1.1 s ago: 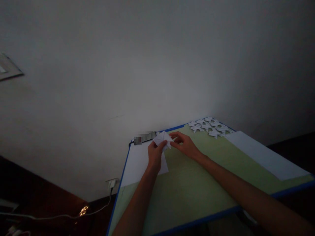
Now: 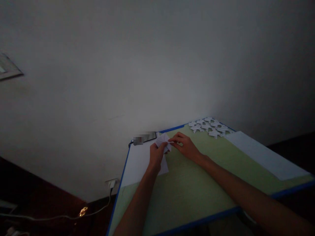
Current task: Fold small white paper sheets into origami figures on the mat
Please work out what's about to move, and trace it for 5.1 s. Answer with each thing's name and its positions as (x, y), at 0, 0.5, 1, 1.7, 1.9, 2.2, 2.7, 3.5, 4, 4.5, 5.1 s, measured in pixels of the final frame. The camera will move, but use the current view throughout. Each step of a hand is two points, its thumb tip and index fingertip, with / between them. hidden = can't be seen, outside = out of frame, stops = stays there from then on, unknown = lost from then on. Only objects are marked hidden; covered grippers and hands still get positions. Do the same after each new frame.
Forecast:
white folded origami paper: (163, 142) (164, 141) (165, 140) (166, 141) (166, 142) (166, 142) (167, 143) (169, 144) (170, 146) stops
left hand: (168, 142)/(168, 144) (168, 141)/(167, 140) (168, 141)/(168, 140) (168, 142)/(168, 141) (169, 142)/(168, 141) (170, 142)/(168, 143) (170, 142)/(169, 143) (172, 143)/(167, 136) (172, 145)/(170, 142) stops
right hand: (171, 142)/(167, 141) (171, 141)/(170, 141) (171, 140)/(173, 140) (172, 139)/(174, 139) (172, 139)/(174, 139) (172, 139)/(174, 140) (172, 138)/(174, 139) (173, 139)/(175, 139) (173, 140)/(174, 140) (173, 140)/(174, 140) (173, 145)/(169, 139)

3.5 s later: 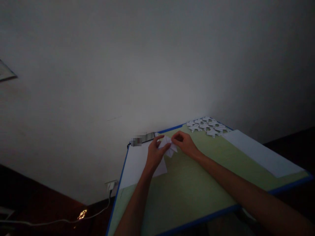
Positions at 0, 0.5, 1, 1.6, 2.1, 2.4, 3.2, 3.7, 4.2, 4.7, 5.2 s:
left hand: (171, 144)/(166, 137) (170, 146)/(169, 143) (172, 147)/(169, 145) stops
right hand: (172, 140)/(174, 140) (171, 141)/(172, 141) (172, 141)/(172, 141) (171, 146)/(167, 140) (172, 147)/(167, 143) (171, 143)/(168, 138) (170, 143)/(172, 145) (170, 142)/(172, 146) (171, 144)/(170, 142) (172, 145)/(173, 148) (171, 142)/(170, 144)

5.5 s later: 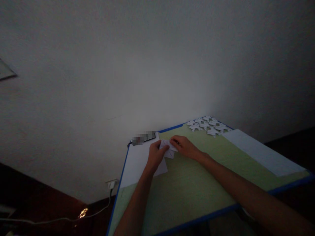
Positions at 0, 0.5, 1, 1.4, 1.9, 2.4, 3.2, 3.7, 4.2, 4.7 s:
white folded origami paper: (168, 148) (169, 146) (169, 148) (168, 143) (166, 141) (165, 138) (167, 142) (166, 143) stops
left hand: (169, 146)/(169, 146) (170, 144)/(169, 144) (170, 145)/(170, 146) (170, 141)/(168, 140) (165, 140)/(161, 138) (169, 142)/(164, 139) (166, 140)/(160, 138) (168, 142)/(165, 141) stops
right hand: (170, 141)/(171, 145) (171, 139)/(171, 142) (170, 141)/(170, 143) (171, 137)/(172, 138) (171, 144)/(171, 141) (170, 142)/(172, 140) (171, 139)/(172, 133) (171, 140)/(173, 138) (171, 142)/(171, 140) (171, 143)/(167, 142)

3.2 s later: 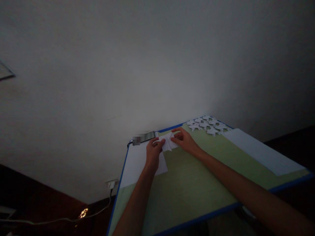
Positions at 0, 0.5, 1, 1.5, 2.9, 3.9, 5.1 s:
white folded origami paper: (167, 142) (166, 143) (166, 143) (166, 145) (170, 148) (173, 148) (174, 151)
left hand: (166, 140)/(161, 138) (168, 142)/(165, 141) (168, 143)/(165, 142) (167, 144)/(166, 141) (168, 140)/(168, 141) (174, 145)/(172, 141) (176, 148)/(173, 143)
right hand: (171, 139)/(172, 133) (171, 140)/(173, 138) (172, 142)/(171, 140) (171, 143)/(167, 142) (172, 141)/(170, 143) (171, 139)/(170, 139) (171, 141)/(171, 143)

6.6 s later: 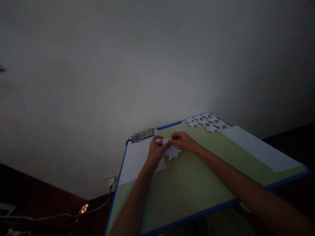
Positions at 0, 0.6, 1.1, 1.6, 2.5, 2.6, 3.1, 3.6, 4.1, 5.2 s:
white folded origami paper: (171, 147) (171, 147) (170, 146) (171, 147) (169, 143) (166, 137) (163, 138) (164, 140) (164, 142) (166, 143)
left hand: (173, 144)/(163, 139) (172, 144)/(162, 139) (168, 141)/(165, 137) (172, 144)/(166, 139) (164, 137)/(164, 136) (159, 134)/(162, 136) (166, 137)/(164, 136) (166, 139)/(165, 138) stops
right hand: (169, 142)/(169, 142) (169, 138)/(171, 143) (170, 138)/(169, 140) (170, 137)/(171, 141) (170, 135)/(172, 136) (171, 133)/(173, 133) (169, 137)/(171, 137) (170, 140)/(166, 133) (169, 140)/(166, 141) (170, 139)/(169, 140)

